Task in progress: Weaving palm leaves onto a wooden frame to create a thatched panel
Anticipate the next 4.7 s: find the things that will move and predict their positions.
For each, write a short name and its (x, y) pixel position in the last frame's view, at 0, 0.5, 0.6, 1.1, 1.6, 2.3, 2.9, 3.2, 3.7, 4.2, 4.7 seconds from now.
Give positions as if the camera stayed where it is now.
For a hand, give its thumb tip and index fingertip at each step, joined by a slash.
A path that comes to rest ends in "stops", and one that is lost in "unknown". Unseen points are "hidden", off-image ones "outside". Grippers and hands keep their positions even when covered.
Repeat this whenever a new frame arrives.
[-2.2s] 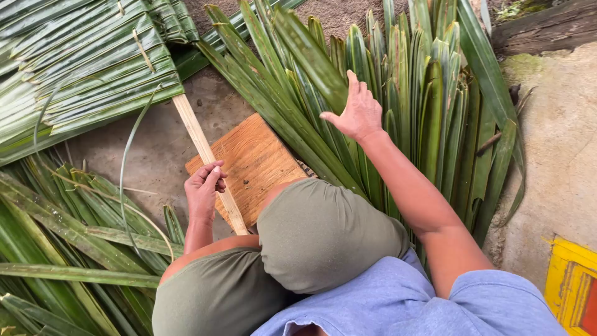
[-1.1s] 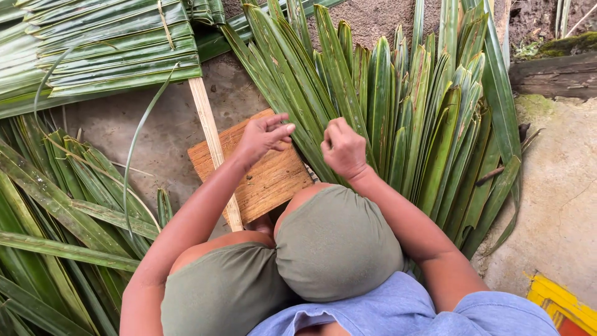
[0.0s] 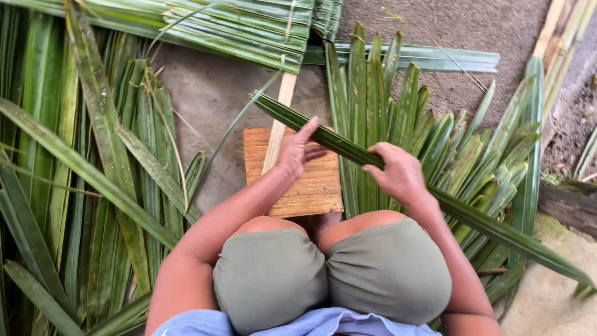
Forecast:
pair of green palm leaves: (373, 161) (289, 157) (283, 155) (272, 152) (267, 154) (269, 149) (283, 115) (282, 112) stops
left hand: (317, 120)/(314, 130) (246, 126)/(241, 124) (245, 127)/(239, 127) (245, 128)/(246, 131) (250, 131)/(250, 132) (244, 119)/(241, 121) (233, 95)/(231, 99) (235, 94)/(232, 98) (235, 93)/(234, 97) (275, 94)/(265, 96) (274, 95)/(266, 97)
right hand: (366, 171)/(369, 152) (295, 140)/(294, 139) (289, 141)/(291, 136) (299, 132)/(299, 129) (295, 136)/(296, 135) (290, 142)/(294, 128) (296, 112)/(298, 101) (295, 111)/(298, 99) (299, 109)/(302, 98) (300, 110)/(302, 101) (300, 102)/(307, 90)

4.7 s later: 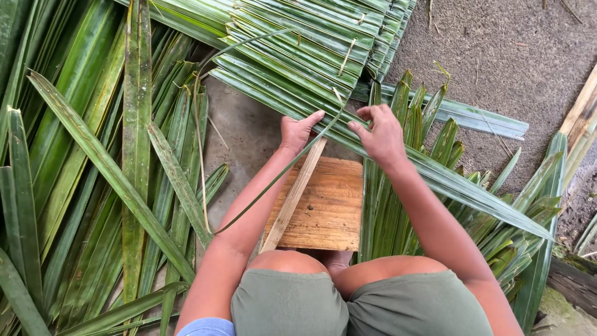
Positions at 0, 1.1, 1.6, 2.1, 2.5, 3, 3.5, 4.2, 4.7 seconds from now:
pair of green palm leaves: (340, 129) (334, 126) (317, 120) (268, 98) (260, 89) (257, 92) (258, 91) (259, 93) (257, 83)
left hand: (324, 112)/(314, 112) (322, 111)/(312, 111) (301, 104)/(309, 109) (230, 59)/(193, 59) (312, 94)/(301, 105) (313, 91)/(305, 113) (314, 92)/(305, 116) (316, 94)/(311, 110) (314, 96)/(302, 101)
right hand: (350, 125)/(359, 115) (323, 113)/(327, 118) (323, 114)/(325, 114) (322, 114)/(323, 113) (323, 113)/(324, 112) (323, 138)/(329, 131) (323, 144)/(344, 85) (328, 135)/(345, 86) (356, 114)/(361, 84)

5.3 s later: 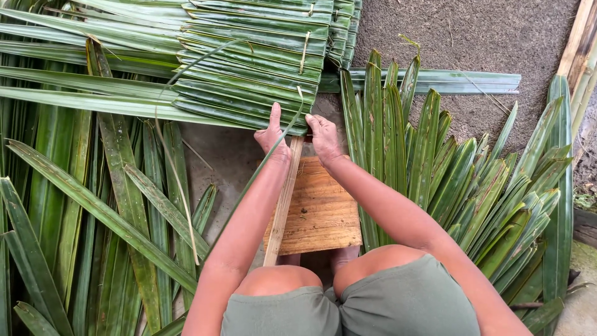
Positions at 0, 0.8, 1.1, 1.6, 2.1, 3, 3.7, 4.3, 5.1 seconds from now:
right hand: (309, 114)/(304, 118) (305, 116)/(299, 111) (307, 117)/(298, 113) (318, 109)/(310, 110) (307, 113)/(304, 117) (311, 107)/(304, 117) (314, 106)/(318, 103) (311, 106)/(315, 101) (311, 97)/(312, 102)

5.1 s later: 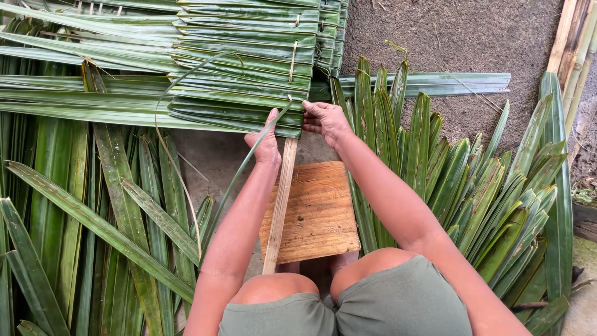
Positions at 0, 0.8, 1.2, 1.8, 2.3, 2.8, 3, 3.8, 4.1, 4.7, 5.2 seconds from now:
left hand: (279, 101)/(270, 117) (280, 110)/(275, 124) (286, 109)/(274, 120) (288, 112)/(278, 119) (286, 106)/(272, 121) (285, 108)/(270, 124) (285, 110)/(271, 125) (288, 109)/(274, 119) (280, 103)/(270, 118) (276, 100)/(269, 110) (291, 102)/(268, 115)
right hand: (305, 102)/(306, 107) (307, 115)/(311, 113) (305, 113)/(311, 112) (302, 114)/(307, 109) (308, 134)/(304, 103) (308, 130)/(304, 104) (309, 126)/(304, 106) (292, 112)/(295, 110) (298, 105)/(293, 101) (282, 103)/(286, 101) (284, 104)/(289, 100)

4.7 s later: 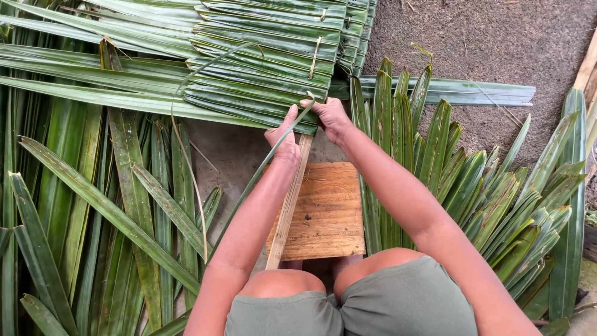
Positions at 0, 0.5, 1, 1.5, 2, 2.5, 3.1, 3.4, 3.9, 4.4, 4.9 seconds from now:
thatched palm panel on wooden slat: (270, 52) (271, 52) (268, 52) (267, 54) (266, 54) (267, 55) (260, 60) stops
long thin stitching strip: (206, 262) (206, 262) (206, 262) (206, 262) (206, 262) (206, 262) (199, 261) (168, 231) (119, 155) (166, 211) (159, 212)
left hand: (298, 98)/(289, 107) (311, 101)/(285, 112) (281, 95)/(275, 126) (296, 97)/(289, 105) (299, 89)/(286, 108) (298, 98)/(286, 110) (290, 102)/(284, 108) (289, 105)/(283, 110) (290, 96)/(281, 106) stops
right hand: (301, 101)/(305, 100) (302, 102)/(307, 98) (304, 100)/(311, 98) (303, 101)/(308, 99) (307, 100)/(310, 101) (338, 80)/(340, 74) (255, 51)/(257, 48) (293, 16)/(292, 19) (299, 95)/(301, 95) (295, 95)/(300, 98) (295, 99)/(299, 97)

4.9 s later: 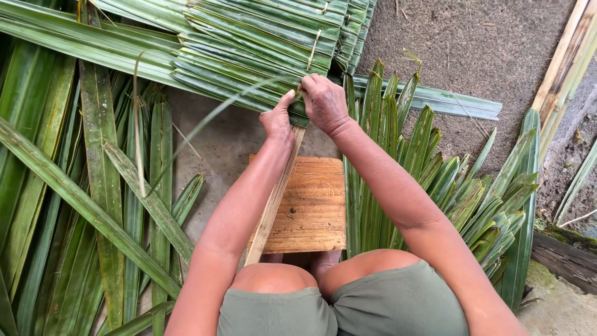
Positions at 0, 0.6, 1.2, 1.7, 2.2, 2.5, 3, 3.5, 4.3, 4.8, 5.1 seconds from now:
pair of green palm leaves: (216, 78) (212, 71) (216, 70) (219, 70) (222, 67) (224, 70) (225, 69) (229, 72) (229, 72) (223, 83) (219, 83)
thatched palm panel on wooden slat: (266, 41) (266, 31) (271, 27) (273, 27) (275, 23) (278, 25) (278, 26) (280, 32) (282, 33) (270, 40) (262, 40)
long thin stitching strip: (145, 196) (60, 214) outside (17, 14) outside outside outside (18, 68) (38, 114) (72, 123) (75, 104)
left hand: (294, 88)/(282, 94) (295, 82)/(277, 87) (295, 78)/(276, 87) (298, 79)/(277, 90) (297, 80)/(279, 88) (296, 80)/(281, 89) (296, 81)/(281, 90) (303, 82)/(287, 94) (310, 82)/(288, 95) (298, 87)/(283, 96) (293, 95)/(286, 112)
right hand: (299, 91)/(303, 90) (316, 100)/(313, 90) (300, 109)/(302, 111) (315, 119)/(313, 108) (293, 117)/(293, 113) (297, 126)/(299, 128) (301, 127)/(305, 132) (307, 99)/(310, 106) (299, 101)/(305, 108) (315, 109)/(316, 105) (290, 122)/(289, 124)

